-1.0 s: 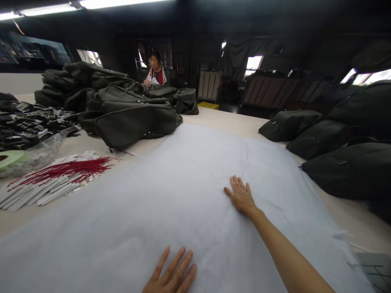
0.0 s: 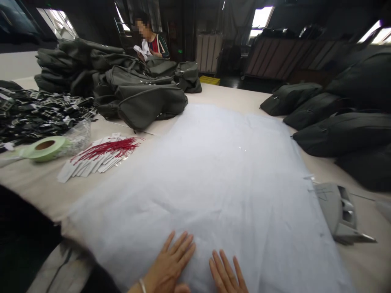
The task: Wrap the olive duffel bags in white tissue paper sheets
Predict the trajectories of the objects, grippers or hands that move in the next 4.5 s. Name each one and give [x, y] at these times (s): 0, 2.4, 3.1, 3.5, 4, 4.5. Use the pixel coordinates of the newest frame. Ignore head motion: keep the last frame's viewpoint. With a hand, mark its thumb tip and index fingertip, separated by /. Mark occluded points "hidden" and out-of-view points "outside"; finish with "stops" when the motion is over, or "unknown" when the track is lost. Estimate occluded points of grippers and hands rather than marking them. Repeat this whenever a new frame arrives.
left hand: [190, 292]/[197, 246] [206, 235]/[215, 224] [207, 239]/[215, 225] [214, 235]/[215, 223] [214, 237]/[218, 217] [229, 217]/[226, 192]
right hand: [209, 282]/[207, 262] [380, 241]/[378, 243] [292, 212]/[291, 207] [231, 179]/[234, 179] [241, 172]/[245, 170] [234, 161]/[238, 154]

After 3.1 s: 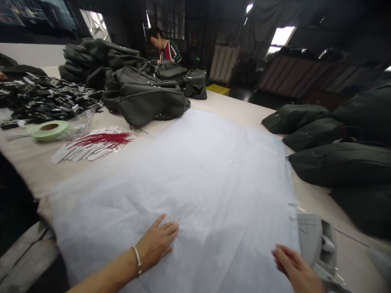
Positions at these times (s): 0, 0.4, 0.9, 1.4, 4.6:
left hand: [168, 249]/[181, 236] [176, 246]/[181, 234] [176, 249]/[185, 229] [198, 231]/[202, 204] outside/[144, 283]
right hand: [262, 239]/[264, 234] [211, 191]/[214, 192] [221, 186]/[227, 185] [220, 174]/[226, 167] [147, 286]/[155, 276]

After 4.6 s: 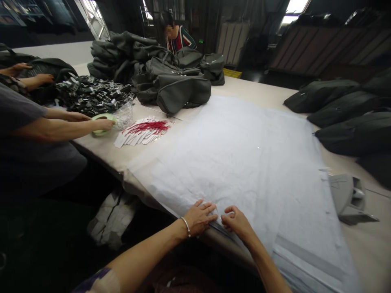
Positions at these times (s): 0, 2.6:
left hand: [211, 227]/[218, 217] [221, 207]/[226, 190]

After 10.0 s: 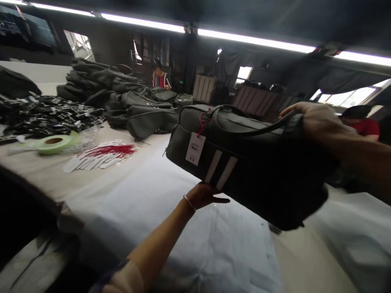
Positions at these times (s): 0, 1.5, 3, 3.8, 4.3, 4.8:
olive duffel bag with white stripes and hang tag: [247, 163] [201, 173] [197, 172] [198, 173] [192, 171] [192, 171]
left hand: [218, 189]/[221, 181] [189, 190]/[191, 189] [182, 189]/[185, 188] [182, 188]/[184, 188] [183, 188]/[184, 189] [169, 180]/[172, 175]

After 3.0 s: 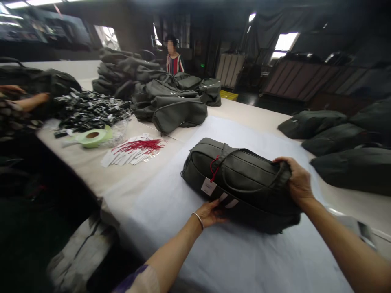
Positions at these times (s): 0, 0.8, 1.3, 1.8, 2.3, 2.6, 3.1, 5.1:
olive duffel bag with white stripes and hang tag: [241, 184] [242, 185] [235, 182] [239, 186] [235, 180] [234, 182] [232, 185] [242, 181]
left hand: [220, 201]/[222, 198] [219, 199]/[220, 197] [220, 199]/[220, 199] [207, 193]/[209, 185] [217, 192]/[224, 194] [210, 188]/[219, 195] [217, 173]/[225, 161] [192, 142]/[199, 149]
right hand: [282, 169]/[277, 163] [280, 167]/[276, 162] [283, 171]/[277, 162] [290, 176]/[279, 160] [244, 204]/[242, 182] [237, 210]/[232, 189] [236, 207]/[228, 189] [334, 208]/[319, 203]

